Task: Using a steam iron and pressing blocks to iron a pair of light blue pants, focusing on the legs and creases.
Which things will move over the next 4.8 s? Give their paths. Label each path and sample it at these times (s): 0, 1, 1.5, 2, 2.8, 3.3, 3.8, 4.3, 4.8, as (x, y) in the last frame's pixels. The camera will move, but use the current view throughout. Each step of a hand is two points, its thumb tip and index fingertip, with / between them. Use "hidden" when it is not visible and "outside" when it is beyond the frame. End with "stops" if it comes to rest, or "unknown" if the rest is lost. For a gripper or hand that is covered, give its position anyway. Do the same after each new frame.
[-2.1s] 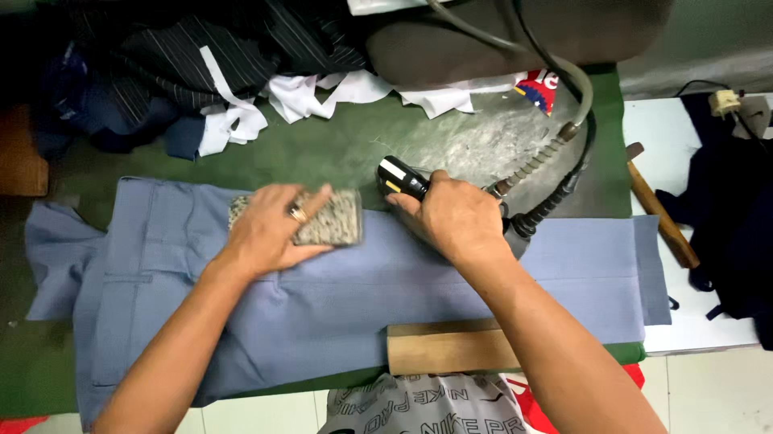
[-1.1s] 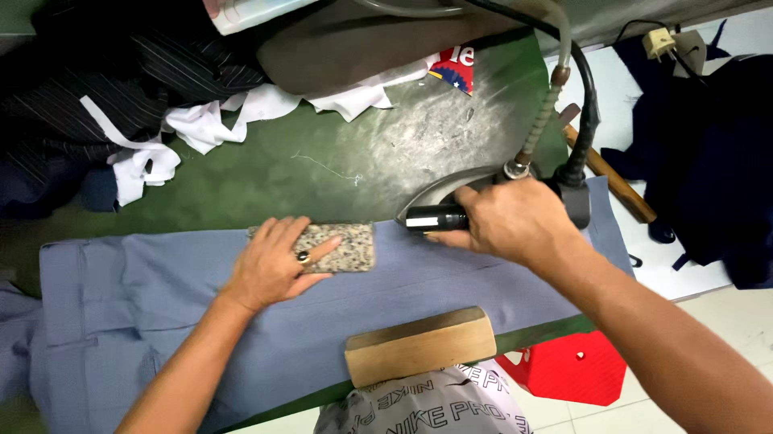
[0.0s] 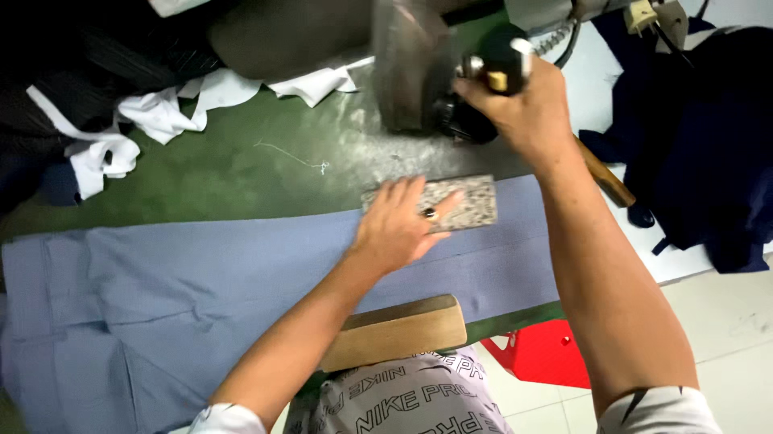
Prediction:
speckled granite block: (430, 206) (191, 140) stops
wooden pressing block: (391, 333) (463, 222) (278, 235) (188, 165) (201, 170) stops
light blue pants: (248, 295) (248, 295) (248, 295) (248, 295) (242, 295) (234, 309) outside (100, 297) (151, 312)
left hand: (445, 239)/(462, 192) (190, 244)/(158, 220) (292, 328)/(257, 298) (263, 299)/(267, 292) (173, 255)/(171, 239) (219, 279)/(214, 287) unknown
right hand: (458, 86)/(484, 82) (471, 263)/(467, 225) (292, 267)/(270, 242) (205, 196)/(177, 174) (541, 194)/(542, 177) (553, 240)/(548, 239) (165, 257)/(149, 256) (371, 310)/(361, 301) (408, 341)/(397, 323)

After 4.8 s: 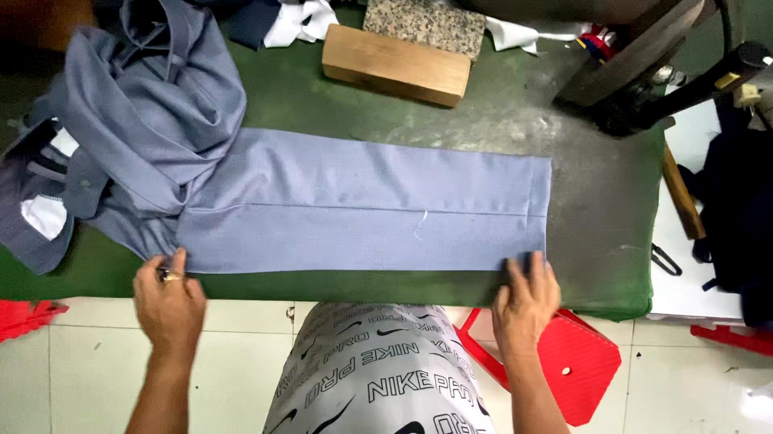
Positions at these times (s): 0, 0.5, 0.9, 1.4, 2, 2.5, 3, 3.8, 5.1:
black steam iron: (652, 78) (652, 78) (652, 78) (652, 78) (637, 67) (459, 237) (319, 205) (383, 204) (425, 208)
light blue pants: (248, 187) (273, 187) stops
left hand: (191, 280)/(191, 253) (382, 247)/(381, 210) (332, 212)/(326, 187) (302, 164)/(289, 129) (459, 243)/(438, 208) (333, 219)/(307, 195) (336, 241)/(333, 245) (549, 241)/(513, 203) (572, 247)/(530, 208)
right hand: (506, 282)/(507, 260) (502, 237)/(498, 241) (536, 274)/(540, 265) (472, 191)/(513, 157) (639, 94)/(657, 85) (420, 245)/(451, 218) (271, 216)/(310, 191) (329, 211)/(373, 187) (379, 220)/(405, 194)

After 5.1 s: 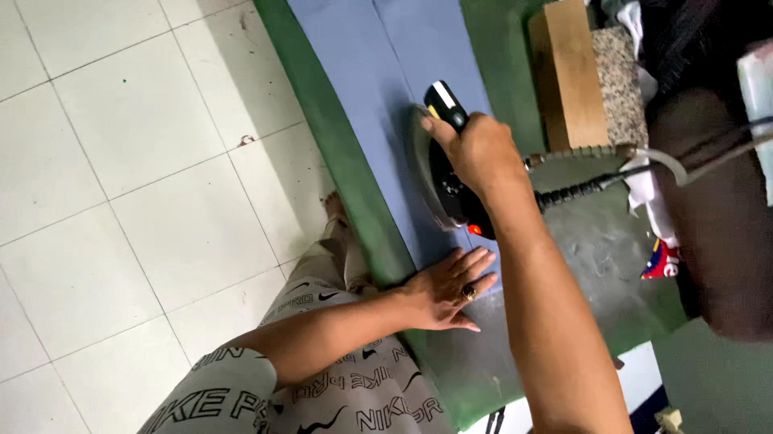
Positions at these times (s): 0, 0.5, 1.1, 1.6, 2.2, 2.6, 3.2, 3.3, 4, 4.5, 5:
black steam iron: (457, 166) (466, 186) (475, 204) (475, 210) (513, 186) (476, 147) (432, 116) (434, 114) (436, 114) (477, 181) (478, 224)
speckled granite block: (618, 90) (618, 90) (618, 90) (618, 90) (618, 90) (618, 90) (596, 126) (589, 131) outside (470, 66) (418, 77)
left hand: (477, 332)/(496, 274) (484, 341)/(499, 284) (481, 358)/(498, 302) (478, 366)/(497, 312) (399, 145)/(407, 133) (391, 92)/(449, 55) (577, 123)/(600, 120) (560, 121)/(585, 121) outside (428, 80)/(481, 55) (377, 103)/(418, 124)
right hand: (428, 122)/(458, 143) (433, 137)/(466, 162) (441, 155)/(473, 176) (447, 161)/(475, 184) (458, 156)/(485, 173) (408, 141)/(441, 164) (364, 73)/(396, 110) (367, 64)/(400, 102) (394, 45)/(405, 77) (414, 147)/(437, 172) (411, 179)/(441, 213)

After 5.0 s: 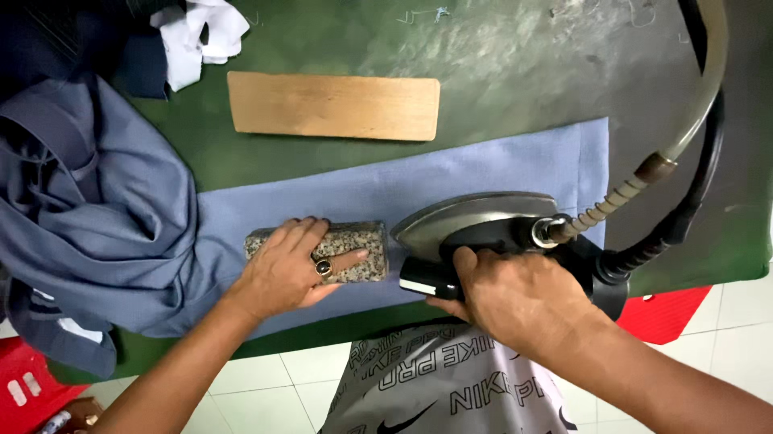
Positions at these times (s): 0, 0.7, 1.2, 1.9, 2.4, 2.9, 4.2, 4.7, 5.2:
black steam iron: (507, 256) (505, 255) (519, 253) (597, 245) (628, 234) (636, 235) (728, 246) (750, 249) (721, 318)
wooden pressing block: (333, 106) (333, 106) (333, 106) (352, 78) (362, 67) (416, 78) (517, 227) (546, 218) (545, 209)
left hand: (340, 286)/(366, 254) (343, 285)/(363, 250) (375, 154)/(396, 86) (379, 111)/(390, 43) (393, 92)/(397, 16) (434, 102)/(428, 20) (534, 247)/(564, 210) (569, 240)/(609, 200) (571, 244)/(582, 187)
right hand: (431, 302)/(477, 271) (424, 301)/(473, 276) (437, 275)/(490, 261) (524, 231)/(585, 236) (584, 206)/(623, 216) (590, 204)/(630, 212) (683, 213)/(706, 218) (716, 212)/(735, 223) (660, 324)/(702, 304)

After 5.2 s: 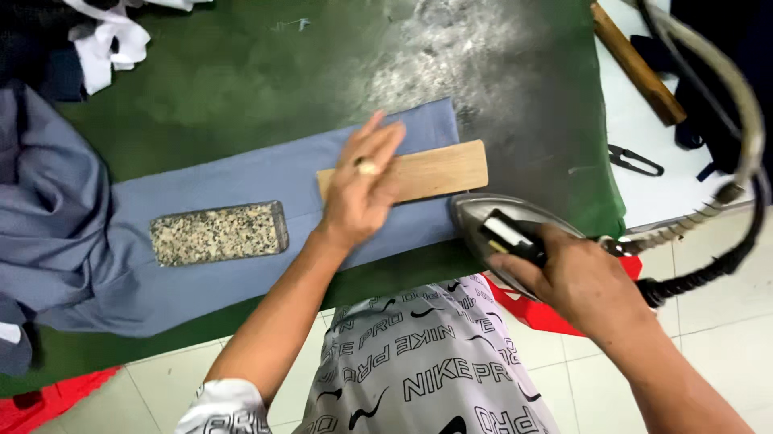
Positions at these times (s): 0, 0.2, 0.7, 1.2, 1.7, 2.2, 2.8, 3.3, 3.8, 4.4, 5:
black steam iron: (543, 253) (497, 242) (382, 252) (350, 276) (414, 264) (484, 257) (538, 228) (378, 182) (297, 150) (274, 151) (289, 139)
wooden pressing block: (402, 175) (402, 175) (402, 175) (402, 175) (395, 173) (355, 232) (388, 255) (394, 254) (394, 254) (391, 253) (403, 251)
left hand: (394, 187)/(397, 139) (339, 240)/(338, 223) (344, 306)/(320, 277) (271, 310)/(263, 290) (366, 208)/(356, 167) (371, 256)/(361, 210) (403, 281)/(396, 235) (264, 179)/(263, 173) (203, 164)/(216, 154) (391, 285)/(378, 264) (425, 272)/(424, 235)
right hand: (493, 261)/(537, 247) (445, 264)/(493, 250) (324, 291)/(358, 264) (297, 311)/(325, 298) (368, 316)/(389, 285) (434, 303)/(461, 275) (490, 238)/(532, 217) (326, 222)/(357, 196) (232, 184)/(275, 163) (197, 180)/(248, 164) (219, 168)/(267, 150)

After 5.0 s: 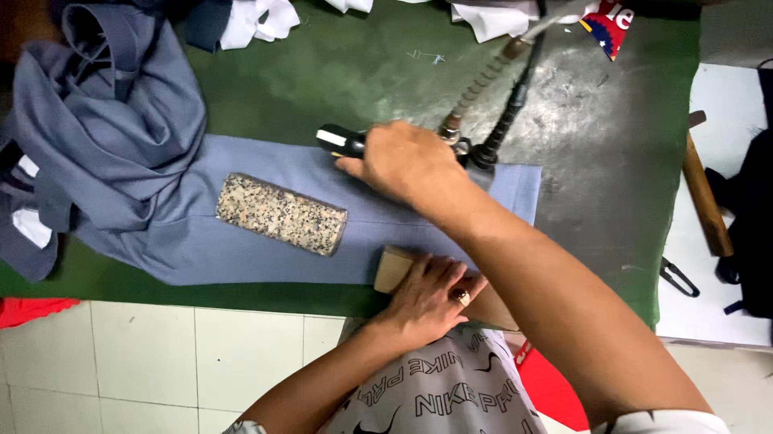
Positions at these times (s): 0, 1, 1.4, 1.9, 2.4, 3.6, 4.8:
black steam iron: (408, 159) (370, 175) (375, 166) (502, 171) (573, 170) (663, 239) (568, 233)
wooden pressing block: (447, 287) (448, 286) (447, 283) (435, 273) (401, 165) (494, 163) (377, 160)
left hand: (467, 315)/(480, 281) (463, 312)/(475, 285) (464, 314)/(467, 296) (450, 300)/(472, 274) (422, 202)/(446, 165) (516, 199)/(549, 166) (400, 192)/(419, 157)
right hand: (341, 163)/(380, 160) (303, 202)/(339, 188) (302, 157)/(348, 159) (434, 160)/(471, 158) (512, 142)/(541, 152) (627, 194)/(645, 218) (514, 197)/(546, 220)

